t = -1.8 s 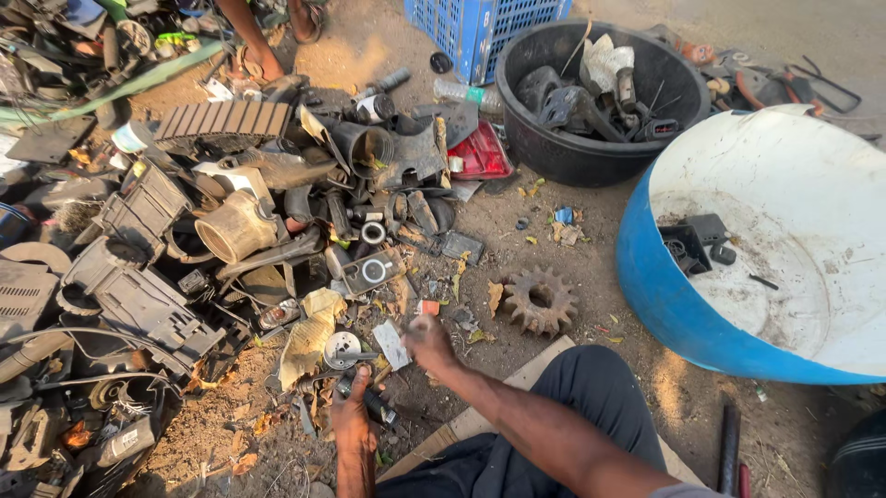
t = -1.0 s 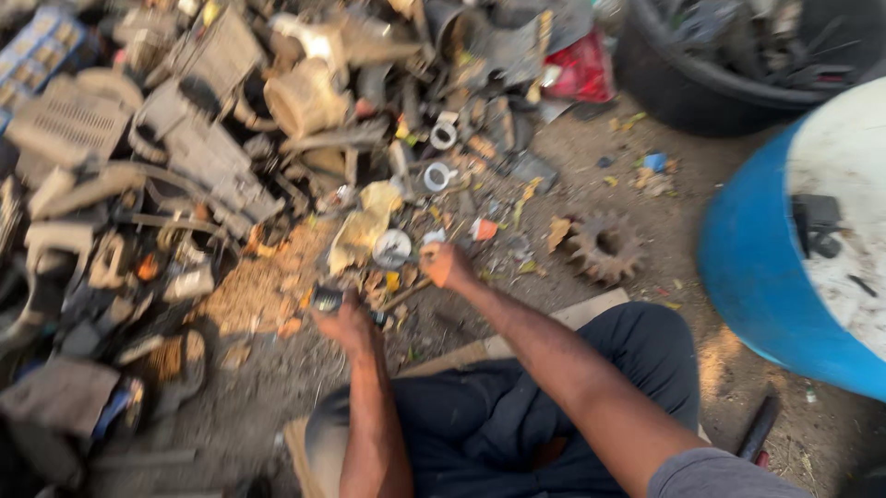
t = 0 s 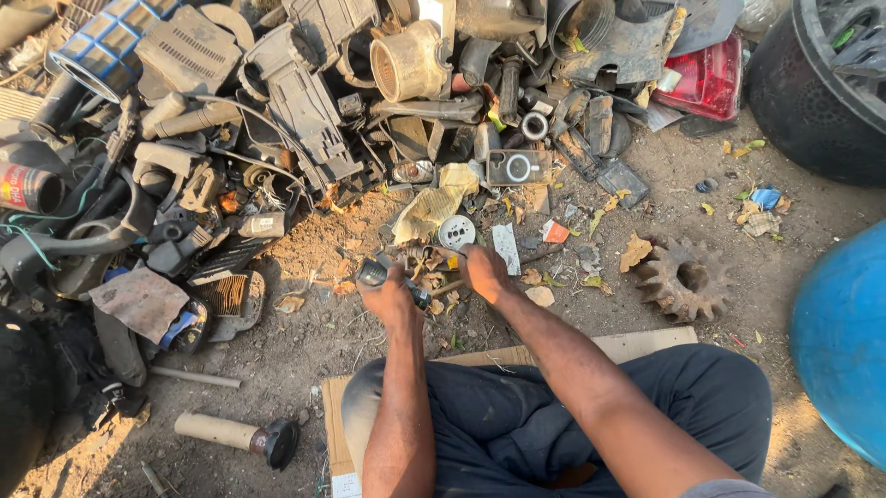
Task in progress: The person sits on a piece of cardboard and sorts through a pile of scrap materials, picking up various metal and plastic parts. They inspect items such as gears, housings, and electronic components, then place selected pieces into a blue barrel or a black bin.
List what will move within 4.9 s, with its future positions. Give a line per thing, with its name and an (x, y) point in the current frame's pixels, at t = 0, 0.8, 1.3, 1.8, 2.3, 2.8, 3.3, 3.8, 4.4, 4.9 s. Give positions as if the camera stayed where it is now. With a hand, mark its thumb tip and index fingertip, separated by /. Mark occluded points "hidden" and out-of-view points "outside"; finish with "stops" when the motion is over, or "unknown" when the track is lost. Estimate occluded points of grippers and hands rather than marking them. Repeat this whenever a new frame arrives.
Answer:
black plastic part with green marking: (390, 281) (482, 303) (505, 299) (533, 317) (584, 326) (768, 302) outside outside outside outside
left hand: (402, 262)/(379, 259) (514, 303)/(503, 280) (535, 326)/(524, 285) (537, 318)/(526, 303) (590, 289)/(572, 304) (524, 277)/(503, 262) (496, 289)/(472, 281) (501, 291)/(478, 282) (491, 285)/(473, 275) (495, 272)/(478, 264)
right hand: (456, 255)/(459, 251) (507, 317)/(500, 322) (537, 309)/(526, 292) (602, 321)/(547, 305) (635, 318)/(601, 306) (830, 308)/(763, 251) outside outside outside outside

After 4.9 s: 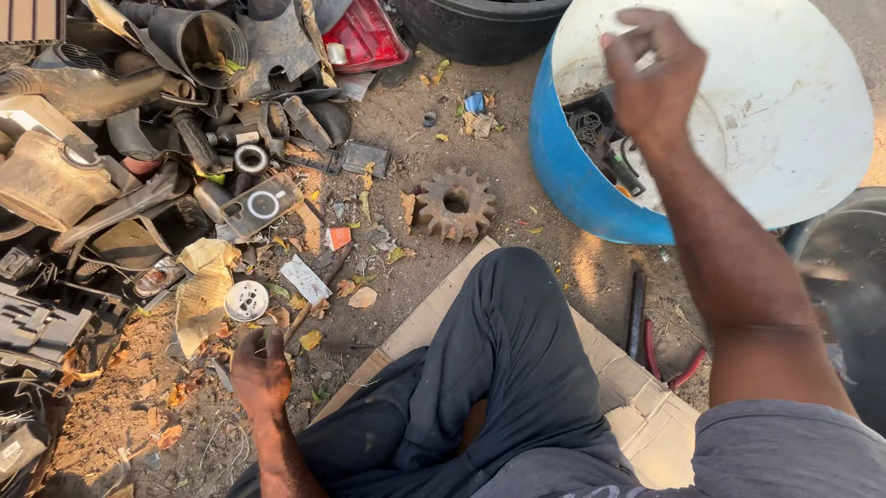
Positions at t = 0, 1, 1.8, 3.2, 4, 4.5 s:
wooden stick: (316, 293) (261, 294) (73, 455) (158, 462) stops
white round perforated disc: (246, 300) (246, 300) (246, 300) (216, 343) (194, 348) (208, 352)
white plastic scrap: hidden hidden hidden hidden (233, 251) (320, 256)
left hand: (275, 333)/(261, 334) (140, 399)/(133, 400) (59, 442)/outside (150, 354)/(140, 349) (116, 365)/(109, 361) (139, 372)/(134, 367)
right hand: (611, 46)/(620, 28) (325, 281)/(321, 268) (175, 400)/(178, 386) (223, 268)/(200, 236) (228, 272)/(222, 264) (293, 264)/(292, 261)

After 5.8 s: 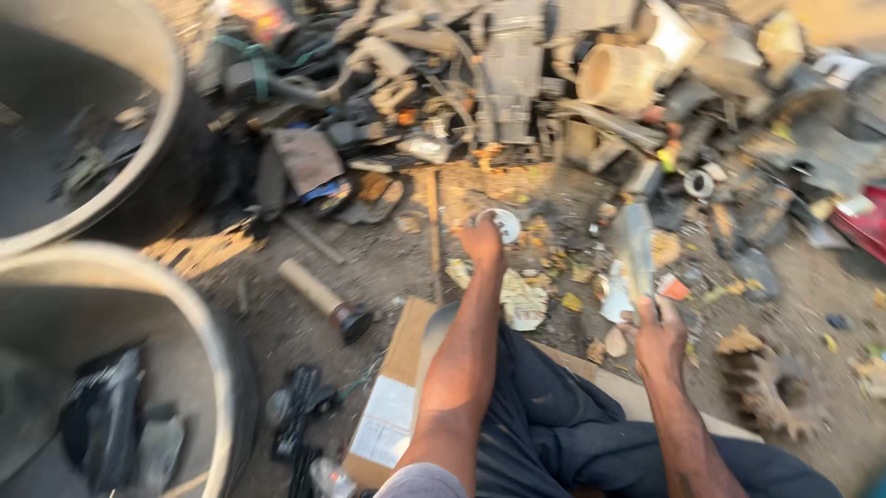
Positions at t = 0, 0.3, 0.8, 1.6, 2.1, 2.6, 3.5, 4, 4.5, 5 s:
white round perforated disc: (500, 225) (497, 248) (522, 218) (558, 229) (570, 224) (559, 220) (535, 213) hidden hidden hidden
grey bottle-shaped plastic housing: (642, 181) (642, 181) (642, 181) (642, 181) (642, 181) (548, 220) (489, 194) outside outside hidden
black tube with white ring end: (696, 184) (696, 184) (696, 184) (696, 184) (692, 184) (650, 204) (569, 242) outside hidden hidden
flat grey phone-sized panel: (755, 274) (755, 274) (755, 274) (755, 274) (755, 274) (755, 274) (755, 274) (755, 274) (755, 274) (736, 287)
long grey plastic strip: (635, 256) (340, 119) hidden hidden hidden hidden hidden hidden hidden hidden
small black ribbed connector: hidden hidden hidden (628, 279) (534, 260) hidden hidden hidden hidden hidden
left hand: (493, 206)/(493, 206) (485, 226)/(485, 227) (515, 197)/(518, 205) (553, 198)/(563, 209) (565, 206)/(564, 206) (580, 218)/(572, 221) (522, 202)/(520, 202) outside (651, 321)/(638, 309) (619, 268)/(609, 266)
right hand: (642, 298)/(638, 294) (481, 213)/(502, 166) (598, 257)/(614, 242) (629, 246)/(634, 241) (625, 182)/(639, 179) (570, 269)/(567, 250) (580, 235)/(578, 228) outside (777, 327)/(783, 313) (779, 278)/(770, 276)

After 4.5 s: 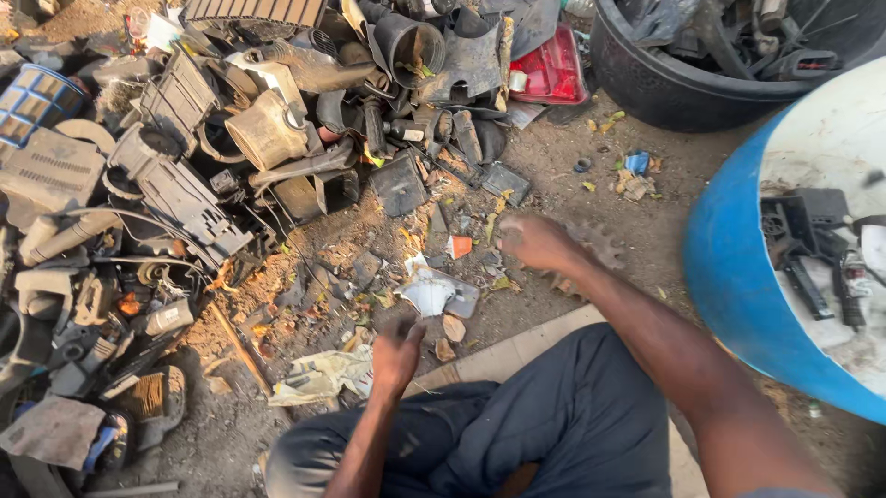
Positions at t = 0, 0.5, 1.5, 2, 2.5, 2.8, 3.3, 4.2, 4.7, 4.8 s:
flat grey phone-sized panel: (504, 183) (497, 203) hidden hidden hidden hidden hidden hidden hidden hidden
bunch of flat dark plastic shards: (364, 270) (364, 270) (363, 273) (296, 317) (274, 334) (277, 346) (293, 319) (307, 304) (395, 266) (418, 270)
left hand: (420, 326)/(411, 318) (377, 295)/(375, 294) (265, 315)/(269, 313) (259, 334)/(247, 328) (226, 349)/(210, 350) (220, 355)/(201, 360) (248, 331)/(235, 324) (262, 311)/(260, 307) (313, 318)/(316, 304) (311, 323)/(314, 314)
right hand: (506, 246)/(507, 227) (486, 201)/(488, 197) (331, 290)/(325, 282) (297, 278)/(301, 258) (298, 297)/(289, 284) (292, 318)/(280, 288) (349, 284)/(353, 281) (322, 299)/(331, 290) (376, 294)/(390, 269) (405, 302)/(415, 266)

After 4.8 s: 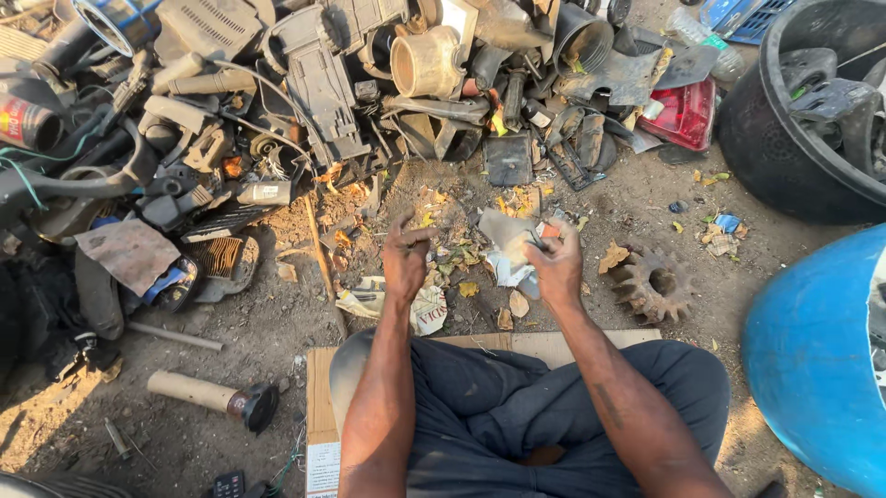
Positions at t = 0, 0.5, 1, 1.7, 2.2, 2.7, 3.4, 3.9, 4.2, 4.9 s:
clear phone case with white ring: (519, 265) (519, 265) (519, 265) (519, 265) (519, 265) (519, 265) hidden hidden hidden (535, 280)
bunch of flat dark plastic shards: (509, 235) (508, 264) (508, 257) (554, 256) (628, 244) (564, 248) (571, 281) (525, 314) (524, 292) outside
narrow pointed dark plastic shard: (372, 198) (372, 198) (379, 194) (469, 238) hidden hidden hidden hidden hidden hidden
left hand: (429, 235)/(437, 228) (496, 286)/(515, 289) (370, 214)/(357, 209) (464, 266)/(458, 259) (503, 264)/(486, 273) (493, 235)/(477, 226) (555, 303)/(551, 294) (545, 323)/(540, 302) (530, 312)/(525, 300) outside
right hand: (524, 249)/(546, 220) (538, 261)/(525, 254) (519, 250)/(524, 241) (555, 264)/(557, 249) (624, 257)/(630, 253) (583, 248)/(587, 255) (631, 281)/(616, 271) (548, 308)/(540, 301) (538, 305)/(536, 281) (562, 291)/(570, 262)

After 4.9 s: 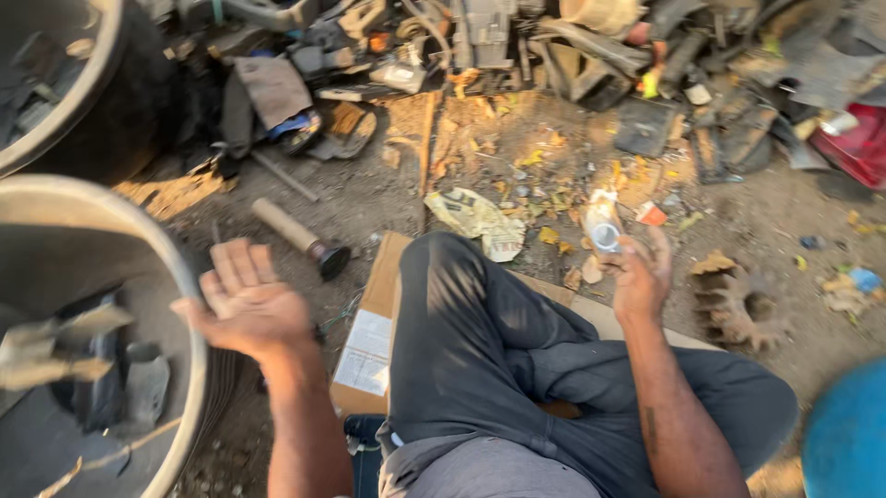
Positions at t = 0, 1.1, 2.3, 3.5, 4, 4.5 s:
wooden stick: (426, 155) (426, 155) (437, 131) hidden hidden hidden
crumpled yellowish printed paper: (478, 223) (570, 222) (451, 218) hidden hidden hidden
bunch of flat dark plastic shards: (58, 349) hidden (152, 364) hidden hidden hidden
left hand: (203, 291)/(228, 257) (561, 212)/(559, 208) (443, 162)/(424, 171) unknown
right hand: (631, 251)/(652, 227) (587, 222)/(588, 213) (564, 243)/(567, 227) (543, 231)/(549, 218) (556, 220)/(563, 207) (511, 215)/(515, 193)

